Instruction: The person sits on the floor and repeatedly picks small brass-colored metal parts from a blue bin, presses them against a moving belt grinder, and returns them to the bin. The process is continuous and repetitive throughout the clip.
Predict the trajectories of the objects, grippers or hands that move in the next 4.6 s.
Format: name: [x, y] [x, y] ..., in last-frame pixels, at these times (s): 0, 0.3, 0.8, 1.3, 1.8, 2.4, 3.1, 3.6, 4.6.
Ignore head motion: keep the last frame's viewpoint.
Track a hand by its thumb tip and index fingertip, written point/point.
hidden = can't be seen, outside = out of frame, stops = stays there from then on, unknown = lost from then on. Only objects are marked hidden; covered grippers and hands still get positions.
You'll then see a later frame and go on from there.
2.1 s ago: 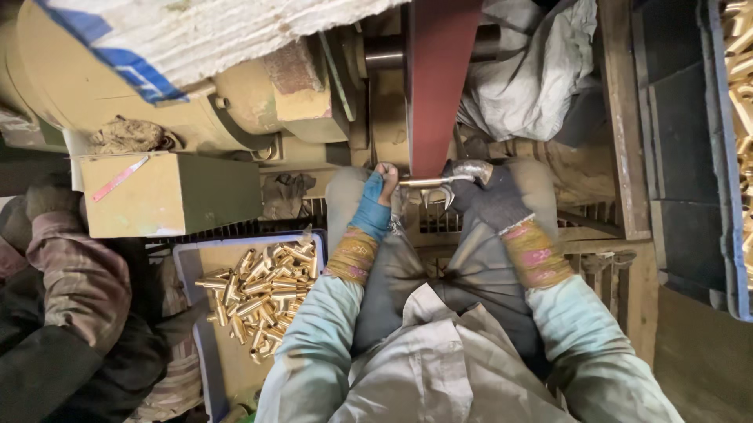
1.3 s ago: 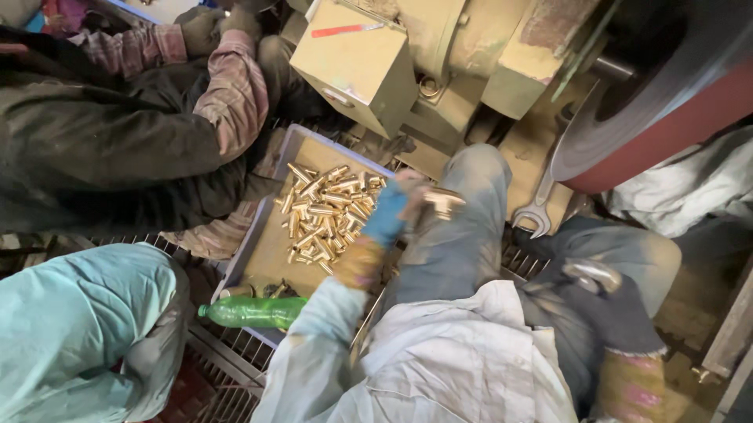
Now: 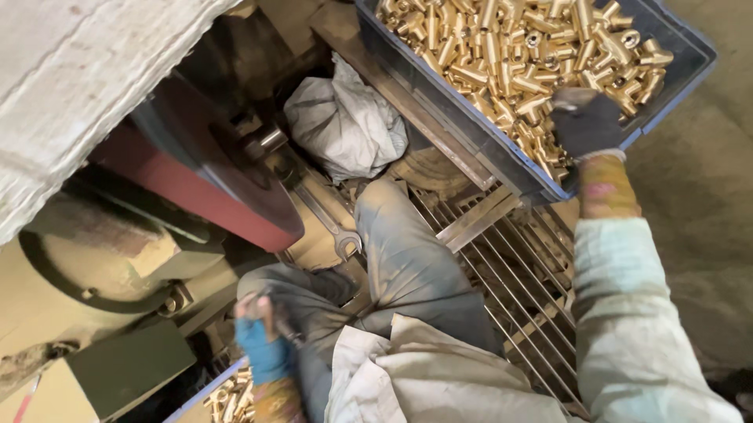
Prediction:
brass T-shaped fitting: hidden [473, 205] [418, 289] [373, 286] [331, 279] [326, 251] [329, 254] [322, 254] [319, 255]
short steel holding rod: hidden hidden hidden [399, 283] [355, 269] [342, 236] [340, 240] [339, 241] [332, 237]
small gray rag: hidden hidden [395, 285] [344, 300] [323, 306] [326, 283] [330, 284] [321, 285] [317, 286]
left hand: [262, 301]/[257, 296] [394, 276]/[382, 259] [409, 285]/[402, 279] [353, 287]/[349, 285] [313, 282]/[312, 282] [305, 252]/[309, 256] [307, 253]/[310, 257] [301, 255]/[306, 256] [301, 261]/[304, 262]
right hand: [551, 113]/[565, 107] [498, 206]/[496, 190] [425, 279]/[420, 258] [385, 300]/[375, 261] [365, 276]/[350, 264] [342, 238]/[338, 230] [338, 225]/[347, 236] [339, 244]/[333, 238] [332, 243]/[328, 237]

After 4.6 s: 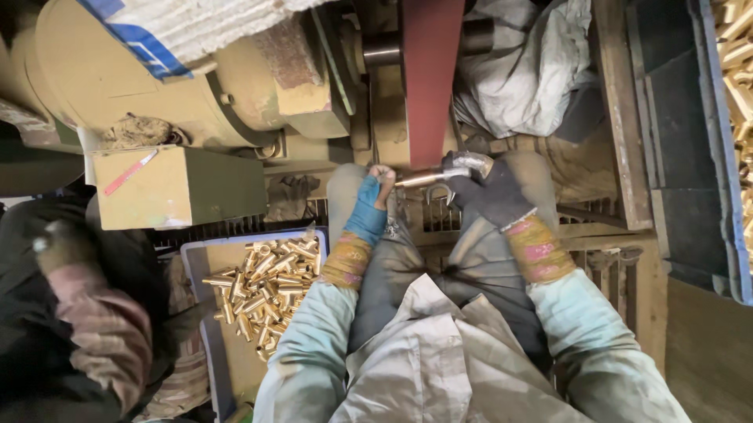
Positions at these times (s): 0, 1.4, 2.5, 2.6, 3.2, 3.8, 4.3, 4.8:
brass T-shaped fitting: [419, 181] [433, 215] [429, 183] [429, 181] [420, 177] [414, 177] [409, 194] hidden
short steel holding rod: [453, 173] [474, 221] [453, 177] [455, 177] [445, 173] [445, 172] [434, 194] [465, 226]
small gray rag: [392, 207] [399, 236] [404, 208] [405, 208] [397, 204] [390, 204] hidden hidden
left hand: [392, 175]/[392, 178] [402, 212]/[398, 205] [402, 167]/[400, 173] [401, 164]/[400, 170] [393, 164]/[393, 169] [386, 162]/[390, 168] [393, 183]/[392, 179] [262, 242]/[256, 238]
right hand: [451, 179]/[447, 170] [477, 233]/[473, 210] [463, 167]/[457, 177] [464, 169]/[456, 177] [448, 170]/[445, 175] [440, 176]/[440, 171] [430, 213]/[429, 205] [451, 242]/[454, 220]

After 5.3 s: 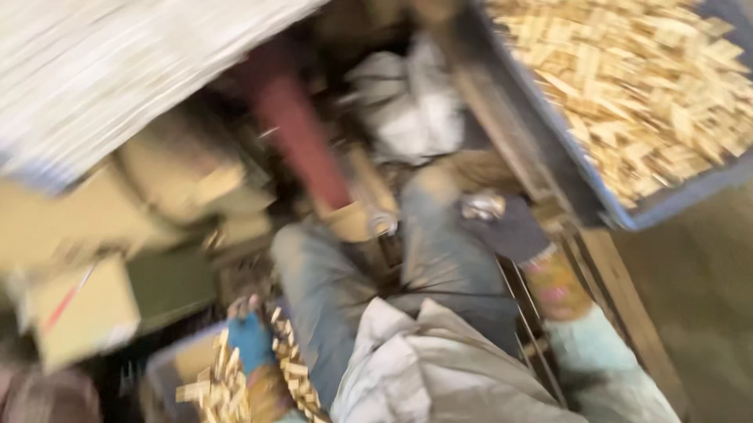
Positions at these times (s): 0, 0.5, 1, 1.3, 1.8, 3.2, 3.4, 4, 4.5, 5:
brass T-shaped fitting: hidden hidden hidden hidden [398, 286] [355, 225] [356, 226] [360, 230] [357, 229] [348, 227]
short steel holding rod: [509, 205] [615, 163] [605, 174] [660, 149] hidden [381, 211] [380, 211] [375, 218] [374, 218] [367, 214]
small gray rag: hidden hidden hidden hidden [365, 278] [345, 257] [348, 256] [353, 258] [345, 258] [341, 255]
left hand: [254, 297]/[248, 297] [274, 277]/[260, 276] [284, 256]/[280, 252] [326, 249]/[324, 241] [377, 273]/[376, 260] [332, 223]/[335, 228] [333, 225]/[335, 230] [336, 224]/[337, 229] [328, 224]/[332, 227] [323, 225]/[325, 230]
right hand: [461, 221]/[463, 206] [604, 171]/[623, 169] [610, 189]/[623, 183] [645, 160]/[648, 140] [416, 279]/[408, 268] [387, 213]/[384, 205] [384, 213]/[380, 210] [381, 204]/[380, 213] [386, 222]/[377, 215] [372, 213]/[368, 209]

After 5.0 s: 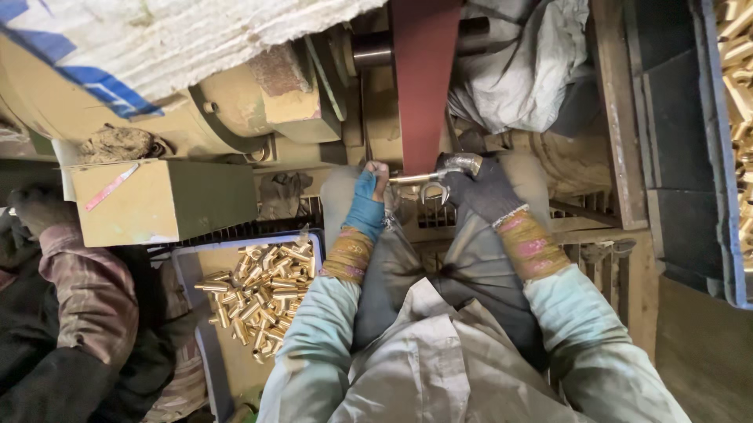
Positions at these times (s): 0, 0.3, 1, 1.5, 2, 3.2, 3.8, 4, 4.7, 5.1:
brass T-shaped fitting: [412, 180] [413, 181] [407, 182] [414, 176] [428, 188] [426, 182] [423, 186] [419, 182] [409, 192] [329, 231]
short steel holding rod: [440, 175] [437, 175] [441, 173] [440, 172] [465, 192] [454, 180] [446, 181] [442, 176] [441, 196] [443, 247]
left hand: [384, 167]/[384, 173] [385, 167]/[384, 172] [382, 171]/[382, 178] [384, 165]/[388, 172] [400, 179]/[399, 181] [394, 165]/[397, 172] [391, 169]/[394, 177] [386, 166]/[390, 171] [391, 182]/[388, 176] [305, 235]/[308, 232]
right hand: [446, 177]/[443, 170] [448, 161]/[443, 168] [442, 176]/[439, 171] [445, 155]/[441, 163] [464, 197]/[458, 182] [460, 177]/[452, 182] [453, 173]/[448, 181] [449, 173]/[446, 177] [433, 206]/[434, 204] [438, 263]/[430, 248]

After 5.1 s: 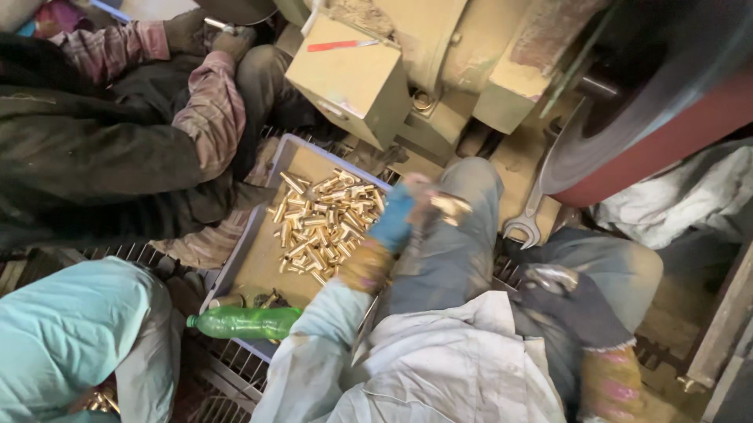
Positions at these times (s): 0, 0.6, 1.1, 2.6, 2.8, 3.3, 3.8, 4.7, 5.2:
brass T-shaped fitting: hidden hidden hidden outside [568, 343] [529, 288] [539, 284] [538, 233] [540, 238]
short steel holding rod: [546, 283] hidden hidden hidden hidden [556, 317] [571, 314] [578, 251] [572, 248]
small gray rag: hidden hidden hidden hidden [549, 298] [490, 279] [497, 276] [500, 241] [502, 243]
left hand: [430, 196]/[431, 196] [343, 174]/[338, 173] [447, 190]/[448, 182] [545, 263]/[548, 259] [552, 319]/[556, 303] [509, 262]/[510, 260] [517, 261]/[515, 257] [517, 208]/[513, 218] [519, 207]/[514, 213]
right hand: [533, 293]/[530, 277] [564, 302]/[565, 288] outside outside [598, 340]/[600, 319] [547, 324]/[556, 304] [547, 316]/[570, 285] [580, 256]/[579, 247] [588, 251]/[575, 250]

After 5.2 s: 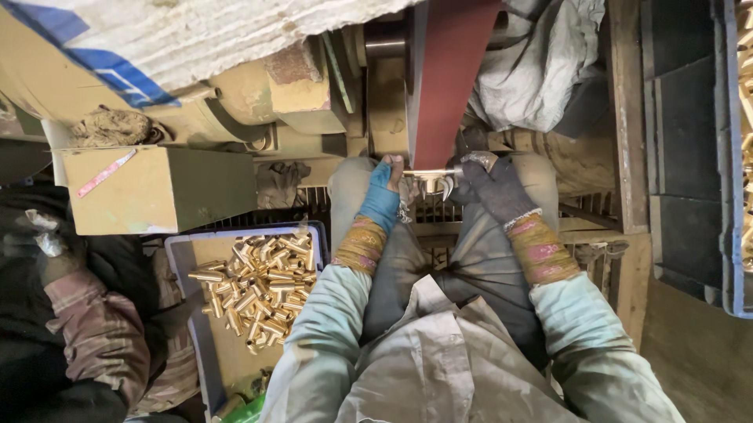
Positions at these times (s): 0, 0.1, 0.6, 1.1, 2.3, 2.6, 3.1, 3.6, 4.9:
brass T-shaped fitting: [429, 176] [429, 176] [429, 170] [417, 169] [414, 171] [415, 172] [421, 217] [441, 227] [429, 170]
short steel holding rod: [455, 172] [455, 171] [461, 169] [452, 164] [449, 160] [440, 165] [463, 230] [487, 241] [466, 171]
small gray rag: [407, 197] [407, 196] [403, 193] [394, 194] [394, 197] [393, 196] [393, 229] [403, 242] [403, 194]
left hand: [399, 157]/[400, 165] [399, 156]/[400, 164] [400, 152]/[404, 160] [393, 154]/[395, 163] [391, 163]/[388, 167] [390, 160]/[389, 166] [391, 196]/[392, 191] [408, 216]/[403, 207] [400, 155]/[404, 163]
right hand: [467, 167]/[459, 170] [468, 162]/[460, 170] [471, 153]/[471, 174] [453, 168]/[448, 161] [446, 165]/[441, 157] [444, 151]/[446, 151] [464, 243]/[461, 236] [492, 254]/[492, 236] [464, 176]/[459, 166]

